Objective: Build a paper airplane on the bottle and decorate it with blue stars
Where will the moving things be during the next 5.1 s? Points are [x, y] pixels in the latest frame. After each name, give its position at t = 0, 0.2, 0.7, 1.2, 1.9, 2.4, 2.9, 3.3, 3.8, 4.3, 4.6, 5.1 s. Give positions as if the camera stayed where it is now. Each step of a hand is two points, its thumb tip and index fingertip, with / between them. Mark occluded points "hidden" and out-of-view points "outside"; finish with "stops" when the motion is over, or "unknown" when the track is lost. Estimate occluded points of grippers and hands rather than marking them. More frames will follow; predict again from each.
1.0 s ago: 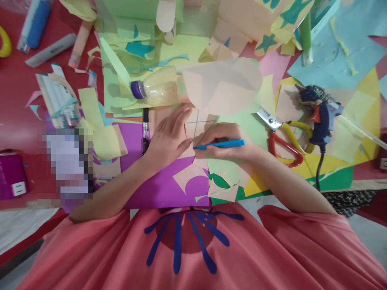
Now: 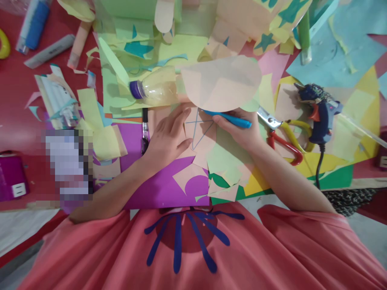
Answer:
blue marker pen: [229, 118] [233, 121] [238, 123] [238, 122] [238, 126] [243, 129] [232, 138] [218, 71] [215, 54] [339, 61] [239, 122] [212, 121]
right hand: [213, 118]/[212, 118] [212, 118]/[213, 119] [213, 120]/[214, 120] [214, 122]/[215, 119] [222, 132]/[223, 135] [226, 137]/[227, 142] [200, 118]/[188, 114] [201, 64]/[188, 70] [201, 69]/[195, 60] unknown

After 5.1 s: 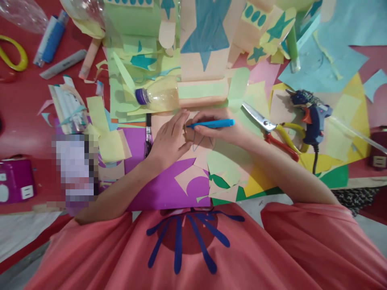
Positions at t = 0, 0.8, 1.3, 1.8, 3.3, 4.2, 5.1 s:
blue marker pen: [212, 124] [213, 124] [226, 133] [237, 141] [225, 121] stops
right hand: [193, 129]/[189, 129] [197, 132]/[194, 133] [209, 140]/[209, 143] [219, 148]/[220, 151] [207, 120]/[208, 120] [206, 125]/[207, 126] [207, 124]/[208, 126]

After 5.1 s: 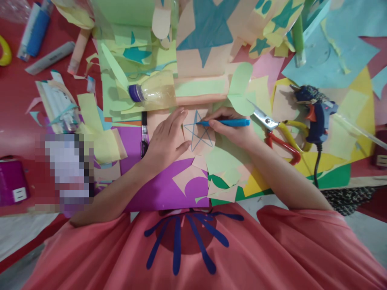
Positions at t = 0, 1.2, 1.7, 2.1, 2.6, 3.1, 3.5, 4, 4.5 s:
right hand: [206, 122]/[206, 125] [207, 118]/[208, 122] [206, 117]/[208, 121] [206, 119]/[209, 123] [208, 114]/[211, 118] [209, 117]/[209, 118] [208, 119]/[210, 123] [210, 114]/[211, 116] [211, 120]/[210, 122]

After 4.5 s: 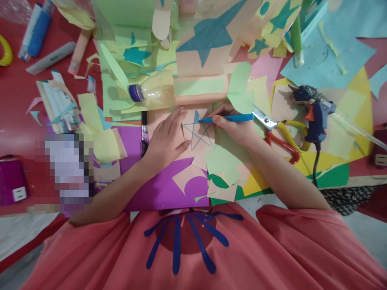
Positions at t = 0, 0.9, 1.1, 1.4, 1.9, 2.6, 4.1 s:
blue marker pen: [228, 118] [228, 119] [228, 119] [230, 118] [229, 118] [230, 118] [221, 132]
right hand: [210, 120]/[209, 122] [210, 118]/[210, 121] [210, 120]/[211, 123] [210, 116]/[212, 120] [210, 117]/[211, 120] [212, 117]/[213, 121] [203, 134]/[205, 134]

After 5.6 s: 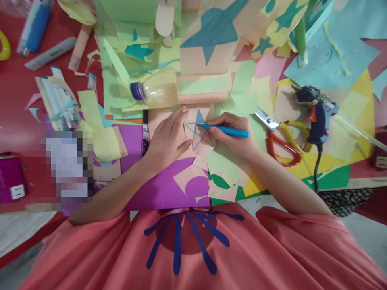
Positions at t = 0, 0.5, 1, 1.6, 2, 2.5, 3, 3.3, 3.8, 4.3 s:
right hand: [207, 130]/[209, 130] [207, 134]/[209, 135] [207, 131]/[210, 131] [208, 137]/[210, 141] [208, 129]/[211, 130] [207, 132]/[211, 135] [208, 136]/[212, 140] [208, 135]/[212, 139] [208, 130]/[214, 133] [211, 128]/[215, 130]

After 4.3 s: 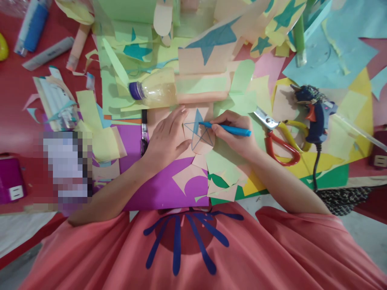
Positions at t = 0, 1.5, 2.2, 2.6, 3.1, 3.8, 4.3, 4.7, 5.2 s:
blue marker pen: [227, 128] [226, 137] [227, 134] [227, 130] [227, 129] [228, 130] [227, 135] [226, 138] [228, 131]
right hand: [209, 128]/[214, 130] [208, 137]/[212, 142] [210, 134]/[214, 139] [210, 129]/[214, 132] [210, 127]/[215, 132] [210, 128]/[215, 131] [209, 134]/[212, 139] [209, 137]/[213, 142] [212, 130]/[214, 134]

